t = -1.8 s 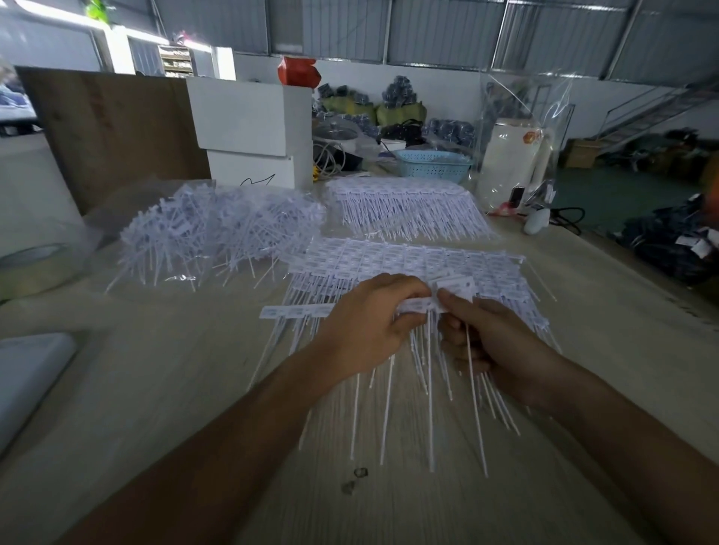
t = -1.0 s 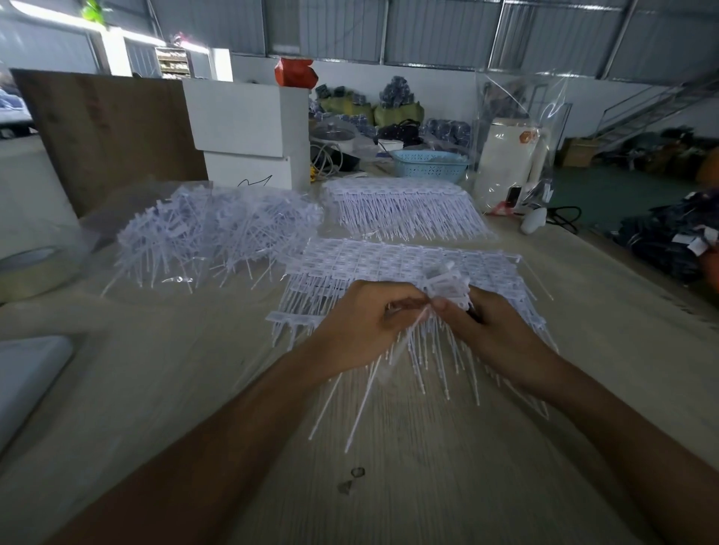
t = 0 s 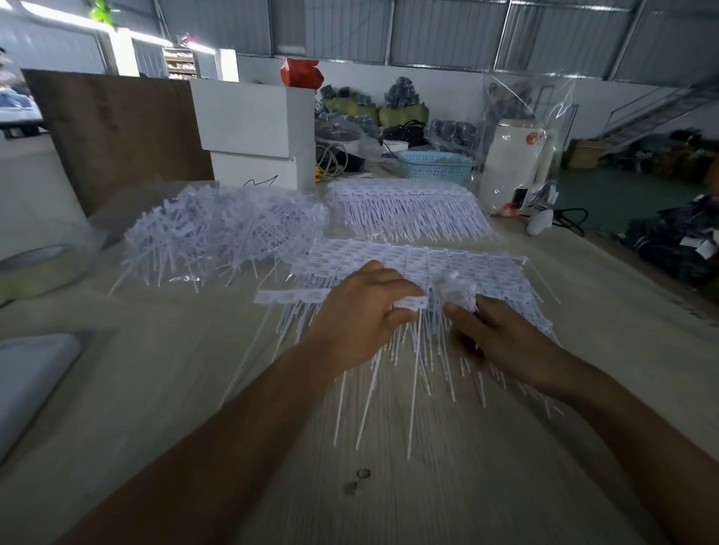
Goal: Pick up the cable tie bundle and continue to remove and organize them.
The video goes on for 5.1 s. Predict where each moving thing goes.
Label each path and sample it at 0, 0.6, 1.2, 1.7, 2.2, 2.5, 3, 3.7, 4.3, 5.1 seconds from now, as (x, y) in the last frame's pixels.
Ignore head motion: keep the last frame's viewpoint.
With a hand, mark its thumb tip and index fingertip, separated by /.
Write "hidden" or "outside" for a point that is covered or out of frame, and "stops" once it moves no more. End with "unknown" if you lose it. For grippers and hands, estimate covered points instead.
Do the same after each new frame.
short strip of white cable ties: (337, 301) (357, 310) (366, 299) (367, 301) (378, 312) (377, 315) (385, 310) (348, 281) (358, 293) (366, 302)
bunch of loose white cable ties: (461, 299) (464, 300) (475, 294) (475, 294) (471, 294) (469, 291) (490, 279) (484, 285) (482, 279) (459, 297)
left hand: (414, 313)/(420, 290) (447, 325)/(438, 299) (415, 305)/(421, 284) (421, 306)/(427, 287) (425, 306)/(430, 299) (426, 309)/(432, 309) (430, 296)/(438, 280) (408, 286)/(418, 266) (421, 294)/(418, 266) (416, 305)/(417, 281)
right hand: (443, 302)/(460, 342) (434, 295)/(459, 327) (440, 292)/(463, 325) (441, 294)/(461, 328) (442, 298)/(475, 340) (444, 306)/(428, 280) (461, 285)/(471, 319) (459, 286)/(497, 317) (465, 275)/(454, 309) (431, 301)/(425, 329)

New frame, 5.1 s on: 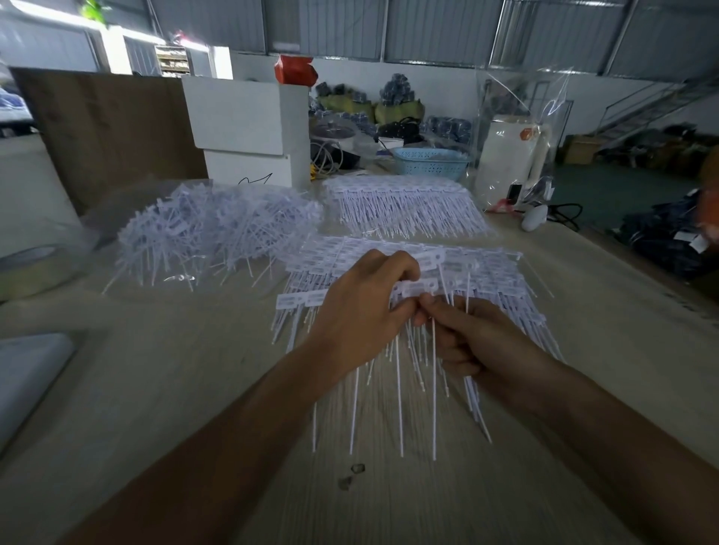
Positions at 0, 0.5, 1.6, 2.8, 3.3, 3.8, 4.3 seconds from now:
short strip of white cable ties: (359, 299) (367, 305) (368, 300) (377, 301) (351, 290) (379, 298) (402, 296)
bunch of loose white cable ties: (452, 292) (457, 294) (462, 289) (462, 284) (453, 291) (457, 287) (469, 284)
left hand: (410, 301)/(411, 277) (416, 304)/(429, 264) (416, 295)/(420, 272) (412, 284)/(424, 282) (378, 290)/(407, 287) (425, 305)/(415, 282) (412, 300)/(417, 271)
right hand: (424, 297)/(418, 325) (422, 300)/(446, 332) (442, 277)/(430, 312) (444, 282)/(445, 323) (433, 294)/(453, 338) (432, 287)/(430, 325) (442, 284)/(449, 313)

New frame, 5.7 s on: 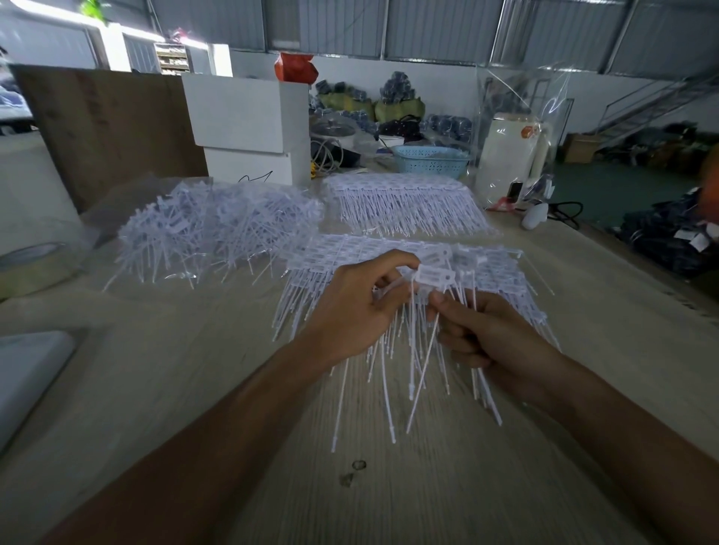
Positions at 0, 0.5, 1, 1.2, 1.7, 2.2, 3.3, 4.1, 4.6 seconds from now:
short strip of white cable ties: (388, 294) (367, 297) (397, 289) (405, 292) (411, 291) (412, 297) (387, 290) (401, 289) (414, 289)
left hand: (411, 281)/(421, 268) (394, 291)/(410, 288) (401, 287)/(416, 264) (410, 295)/(426, 263) (411, 299)/(414, 269) (408, 287)/(415, 289) (385, 297)/(392, 279) (420, 294)/(420, 278) (407, 296)/(413, 273)
right hand: (434, 294)/(429, 320) (443, 285)/(457, 321) (443, 286)/(431, 308) (439, 283)/(433, 308) (443, 280)/(441, 304) (441, 283)/(441, 313) (436, 290)/(468, 321) (436, 284)/(438, 308) (440, 287)/(437, 313)

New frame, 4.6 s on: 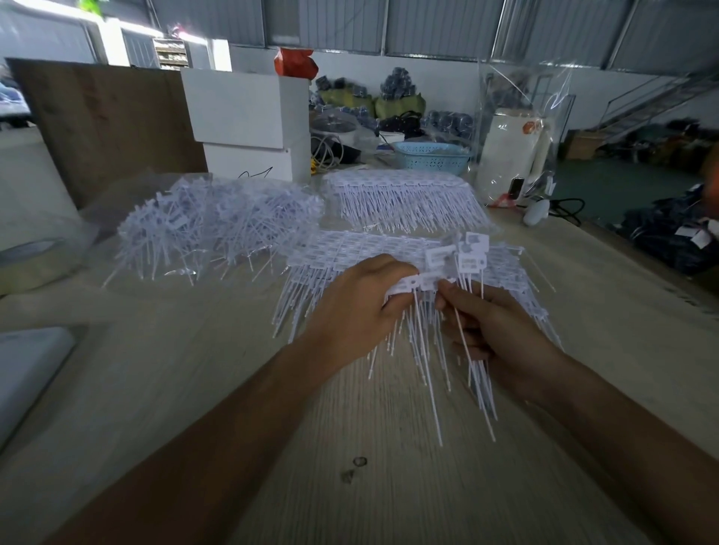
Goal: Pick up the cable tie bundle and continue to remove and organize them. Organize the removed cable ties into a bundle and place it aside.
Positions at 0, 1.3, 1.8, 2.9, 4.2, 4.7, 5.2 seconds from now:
short strip of white cable ties: (416, 285) (411, 282) (415, 269) (401, 250) hidden hidden hidden
bunch of loose white cable ties: (467, 281) (473, 273) (476, 273) (484, 273) (449, 289) (426, 313) (388, 298)
left hand: (408, 293)/(414, 270) (417, 291)/(419, 274) (400, 264)/(409, 280) (402, 251)/(407, 254) (428, 248)/(406, 198) (424, 250)/(409, 274) (356, 224)/(344, 259)
right hand: (442, 283)/(439, 309) (449, 275)/(439, 302) (452, 273)/(441, 297) (458, 270)/(448, 293) (434, 287)/(420, 311) (397, 335)/(415, 351) (402, 328)/(399, 350)

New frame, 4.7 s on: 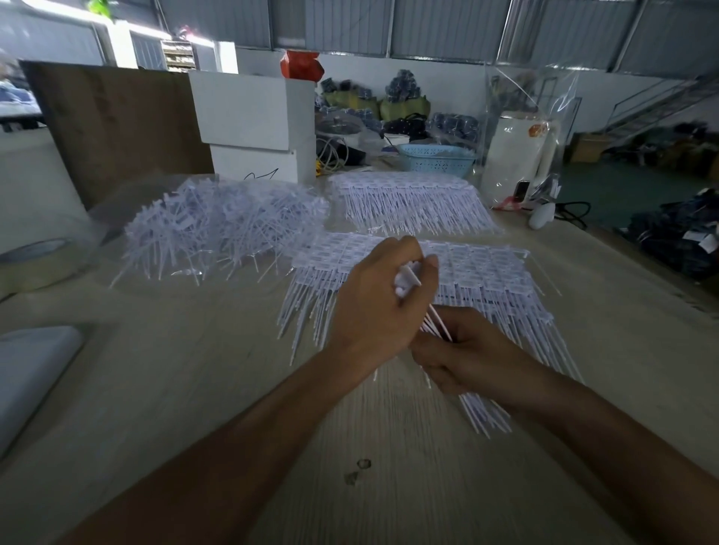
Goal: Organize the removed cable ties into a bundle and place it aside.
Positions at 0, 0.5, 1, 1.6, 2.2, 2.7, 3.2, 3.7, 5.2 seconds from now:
bunch of loose white cable ties: (433, 317) (394, 301) (398, 307) (406, 311) (407, 316) (379, 298) (368, 282) (233, 293) hidden
clear plastic bag of cable ties: (220, 225) (220, 225) (220, 225) (220, 225) (220, 225) (220, 225) (220, 225) (209, 212) (204, 219)
left hand: (431, 253)/(415, 278) (362, 227)/(351, 262) (381, 228)/(391, 244) (411, 246)/(419, 258) (402, 258)/(387, 281) (358, 239)/(353, 260) (236, 291)/(224, 237) (181, 173)/(195, 189) (192, 190)/(197, 193)
right hand: (403, 339)/(422, 354) (408, 331)/(405, 354) (402, 337)/(397, 355) (404, 339)/(396, 362) (395, 340)/(397, 356) (407, 323)/(406, 356) (403, 315)/(415, 349) (274, 311)/(287, 344) (265, 236)/(275, 230)

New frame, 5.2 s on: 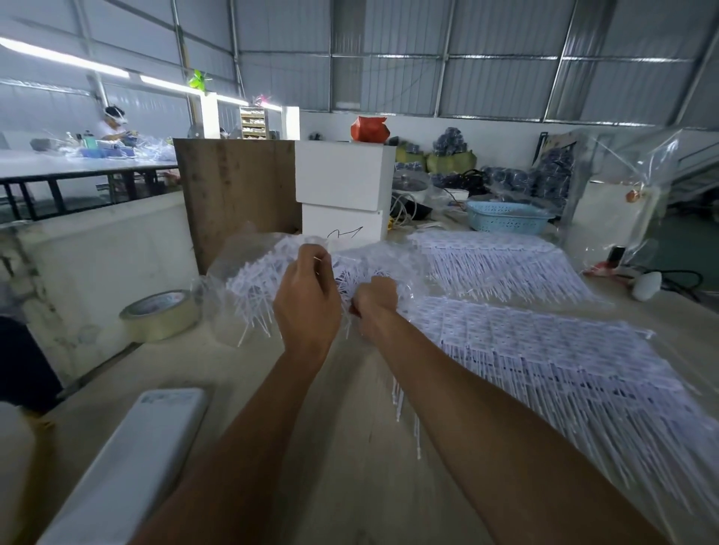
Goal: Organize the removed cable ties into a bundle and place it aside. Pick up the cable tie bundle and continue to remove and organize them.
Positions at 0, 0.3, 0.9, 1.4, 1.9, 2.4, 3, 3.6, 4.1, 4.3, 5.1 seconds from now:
long strip of white cable ties: hidden hidden hidden (543, 372) (547, 364) (570, 325) (543, 368) (459, 403) (467, 408) (465, 407) (476, 417)
left hand: (319, 258)/(322, 261) (326, 265)/(329, 267) (329, 264)/(323, 254) (474, 345)/(482, 324) (470, 347)/(480, 332) (492, 311)/(503, 303) (516, 345)/(482, 331) (583, 413)/(577, 391) (598, 417)/(590, 396) (596, 411)/(586, 388) (597, 404)/(584, 412)
right hand: (363, 298)/(370, 291) (361, 289)/(358, 291) (362, 361)/(351, 331) (640, 379)/(620, 362) (649, 391)/(623, 365) (684, 368)/(669, 350) (646, 403)/(633, 391) (626, 418)/(605, 402) (627, 408)/(601, 409) (630, 403)/(623, 421) (643, 404)/(634, 419)

